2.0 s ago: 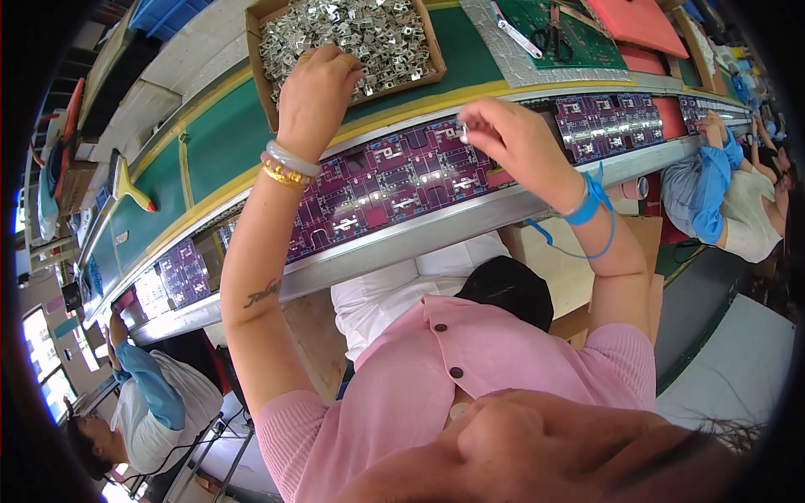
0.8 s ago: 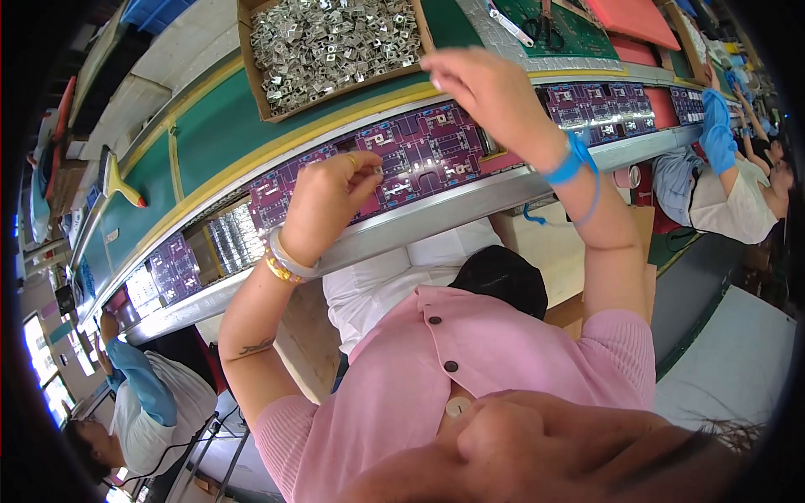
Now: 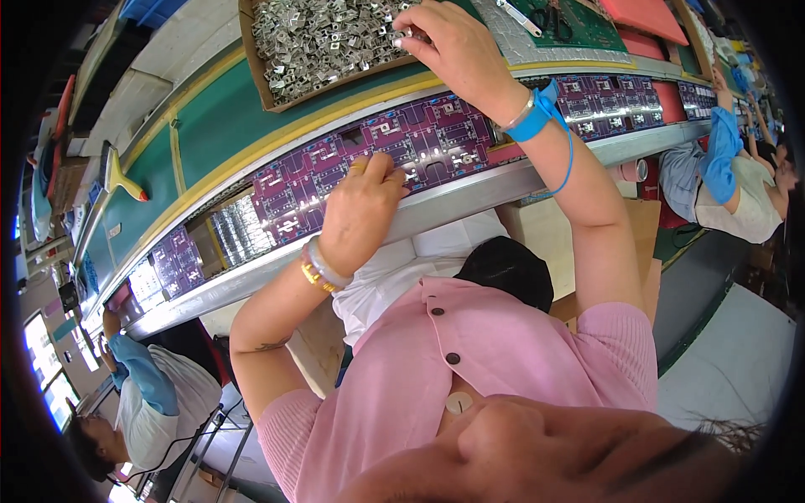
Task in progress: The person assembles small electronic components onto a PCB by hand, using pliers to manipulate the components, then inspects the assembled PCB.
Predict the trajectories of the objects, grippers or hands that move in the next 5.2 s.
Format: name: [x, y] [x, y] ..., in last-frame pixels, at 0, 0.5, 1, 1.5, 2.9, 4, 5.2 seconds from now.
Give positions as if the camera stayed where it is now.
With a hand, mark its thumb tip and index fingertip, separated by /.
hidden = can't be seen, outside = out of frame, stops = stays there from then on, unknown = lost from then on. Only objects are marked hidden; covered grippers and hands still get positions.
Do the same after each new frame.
purple circuit board: [425, 140] [435, 139] [453, 132] [481, 128] stops
purple circuit board: [306, 186] [323, 178] [337, 171] [360, 165] stops
small metal terminal: hidden hidden hidden [422, 136] [365, 38] [402, 115] [393, 120]
small metal terminal: hidden hidden hidden hidden [345, 41] [322, 154] hidden
right hand: [411, 43]/[412, 24] [441, 198]/[437, 183] [445, 181]/[442, 169] [427, 140]/[420, 126] [368, 50]/[364, 39] [400, 120]/[388, 105] [416, 185]/[412, 177]

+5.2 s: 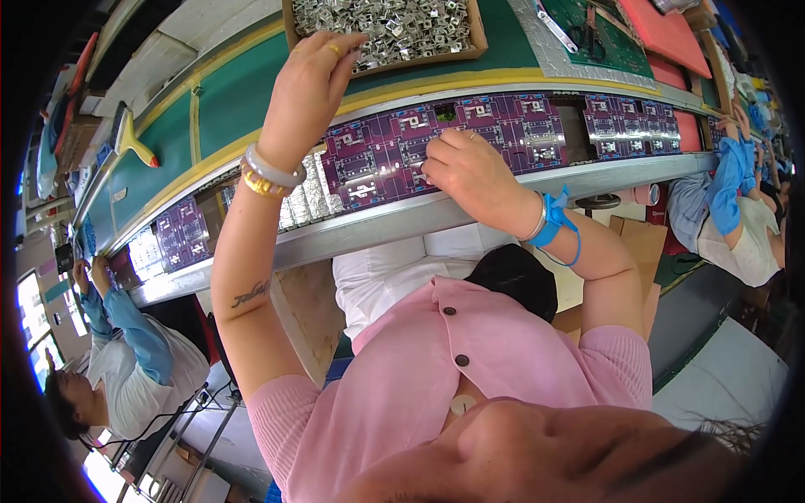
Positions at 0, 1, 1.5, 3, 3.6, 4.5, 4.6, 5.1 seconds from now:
purple circuit board: [512, 135] [512, 135] [547, 126] [570, 124] stops
purple circuit board: [384, 157] [384, 157] [432, 134] [631, 129] stops
small metal terminal: hidden hidden hidden [434, 0] [454, 15] [449, 119] [448, 116] [456, 114]
small metal terminal: hidden hidden hidden hidden hidden [378, 57] [374, 63] [388, 121]
left hand: [359, 58]/[361, 47] [334, 174]/[320, 162] [362, 164]/[350, 165] [367, 84]/[365, 72] [392, 34]/[394, 26] [374, 63]/[376, 52] [367, 77]/[368, 62] [382, 136]/[378, 126]
right hand: [438, 183]/[436, 174] [407, 261]/[390, 241] [356, 241]/[356, 189] [437, 4]/outside [455, 20]/[448, 9] [457, 123]/[456, 113] [455, 115]/[453, 102] [396, 44]/[400, 33]

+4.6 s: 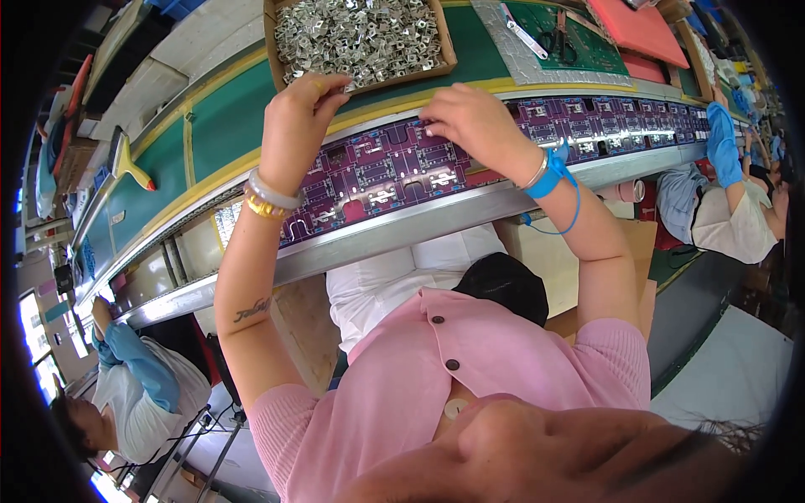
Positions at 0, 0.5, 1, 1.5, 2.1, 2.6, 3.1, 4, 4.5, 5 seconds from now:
purple circuit board: [604, 126] [604, 126] [604, 126] [604, 126] [604, 126] [604, 126] [604, 126] [604, 126] [620, 128] [618, 122]
purple circuit board: [405, 165] [405, 165] [405, 165] [405, 165] [405, 165] [405, 165] [405, 165] [418, 156] [466, 145] [468, 145]
purple circuit board: [312, 199] [312, 199] [312, 199] [312, 199] [312, 199] [312, 199] [312, 199] [304, 192] [349, 173] [354, 176]
small metal terminal: [348, 87] [367, 140] [368, 143] [374, 146] stops
small metal terminal: hidden [369, 60] [405, 80] [452, 148] [445, 178] [442, 177] [441, 181] [457, 178] [457, 178] hidden
small metal terminal: hidden hidden hidden hidden [336, 73] [367, 145] [380, 195] [449, 178] stops
left hand: [346, 98]/[347, 84] [364, 154]/[360, 145] [364, 150]/[359, 148] [345, 100]/[340, 96] [349, 71]/[346, 68] [362, 155]/[366, 137] [378, 203]/[379, 190] [362, 221]/[322, 187] [411, 218]/[376, 171] [344, 172]/[346, 159]
right hand: [433, 129]/[430, 118] [373, 65]/[376, 54] [401, 88]/[402, 73] [456, 157]/[455, 140] [457, 186]/[452, 175] [459, 187]/[450, 178] [455, 218]/[444, 185] [507, 165]/[504, 209] [515, 175]/[516, 211] [577, 187]/[524, 154]

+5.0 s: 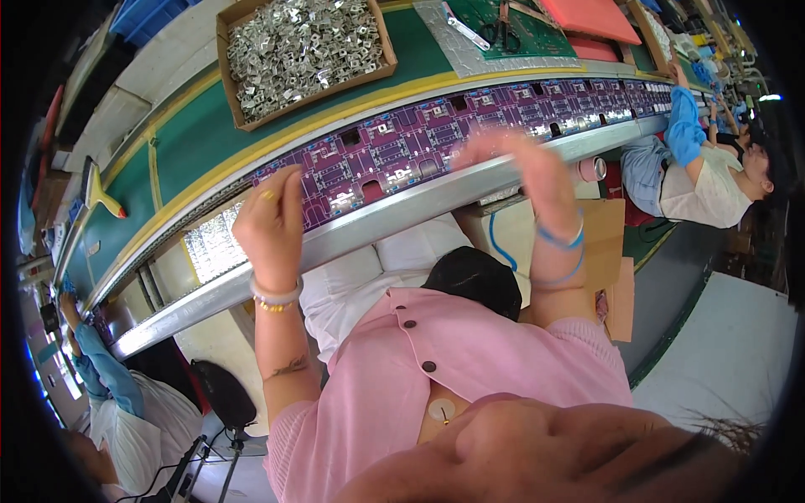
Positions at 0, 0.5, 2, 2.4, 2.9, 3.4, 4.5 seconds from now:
silver nail clipper: [468, 33] [468, 32] [428, 256] [424, 255] [423, 259] stops
left hand: [296, 182]/[297, 169] [316, 209]/[304, 168] [429, 292]/[419, 258] [427, 295]/[414, 260] [426, 296]/[414, 266] stops
right hand: [525, 164]/[468, 140] [480, 43]/[490, 44] [429, 269]/[436, 263] [422, 273]/[430, 266] [420, 275]/[430, 269] [422, 270]/[431, 266] [418, 267]/[427, 262]

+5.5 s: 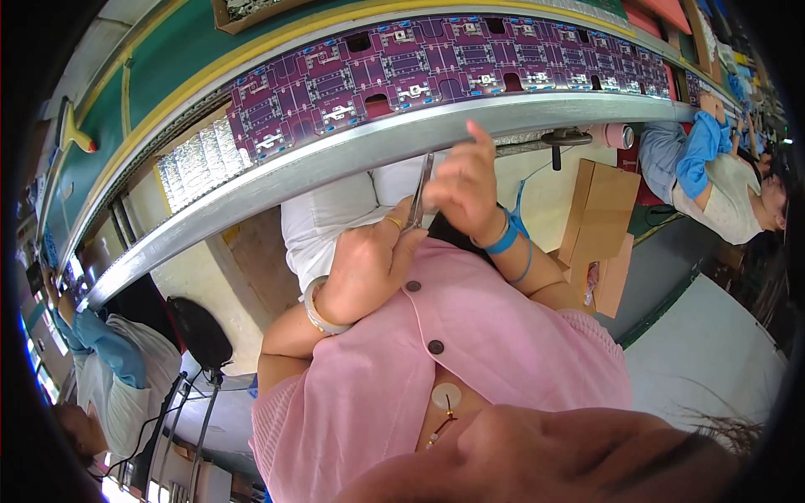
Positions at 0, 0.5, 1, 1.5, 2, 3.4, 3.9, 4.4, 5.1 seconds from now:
silver nail clipper: [420, 192] [418, 173] [423, 157] [389, 134] [397, 143] [426, 172] stops
left hand: [422, 236]/[407, 203] [409, 219]/[404, 183] [441, 189]/[438, 176] [397, 179]/[401, 147] [401, 190]/[394, 139] [423, 219]/[423, 168] [421, 223]/[424, 172] stops
right hand: [418, 192]/[430, 188] [464, 162]/[453, 170] [492, 133]/[424, 177] [443, 169]/[416, 139] [438, 173]/[404, 146] [454, 182]/[433, 181] [440, 185]/[431, 188] [436, 185]/[432, 184] [436, 190]/[434, 189]

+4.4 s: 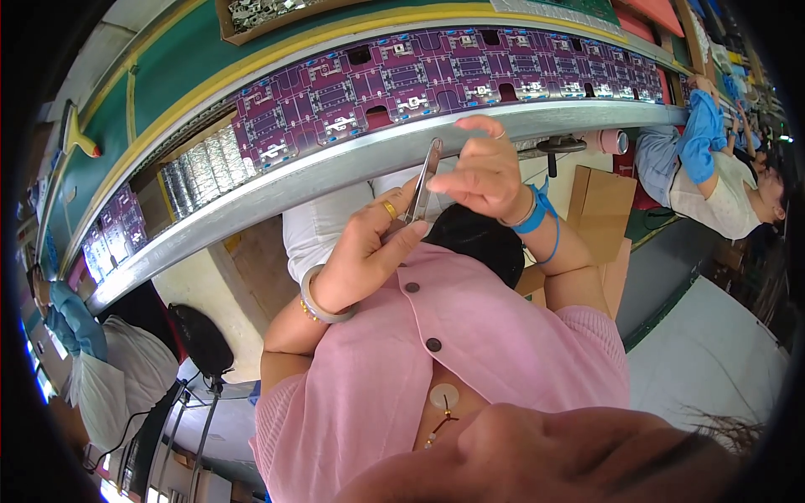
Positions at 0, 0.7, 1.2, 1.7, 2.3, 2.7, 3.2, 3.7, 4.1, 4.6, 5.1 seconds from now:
silver nail clipper: [425, 181] [425, 183] [422, 181] [362, 148] [369, 148] [363, 131] [337, 132] [398, 184] [410, 207] [379, 207] [420, 174]
left hand: [419, 232]/[421, 183] [419, 234]/[421, 186] [417, 230]/[419, 181] [399, 189]/[387, 152] [409, 181]/[403, 168] [393, 165]/[408, 174] [391, 166]/[407, 179] [408, 249]/[396, 262] [416, 225]/[399, 154] [394, 232]/[401, 208] [380, 134]/[395, 90]
right hand: [434, 194]/[430, 194] [434, 199]/[432, 199] [434, 189]/[428, 191] [441, 173]/[414, 153] [434, 175]/[394, 167] [420, 204]/[391, 183] [430, 215]/[404, 198] [470, 221]/[454, 165] [411, 223]/[423, 199] [379, 256]/[377, 191] [416, 200]/[412, 176]

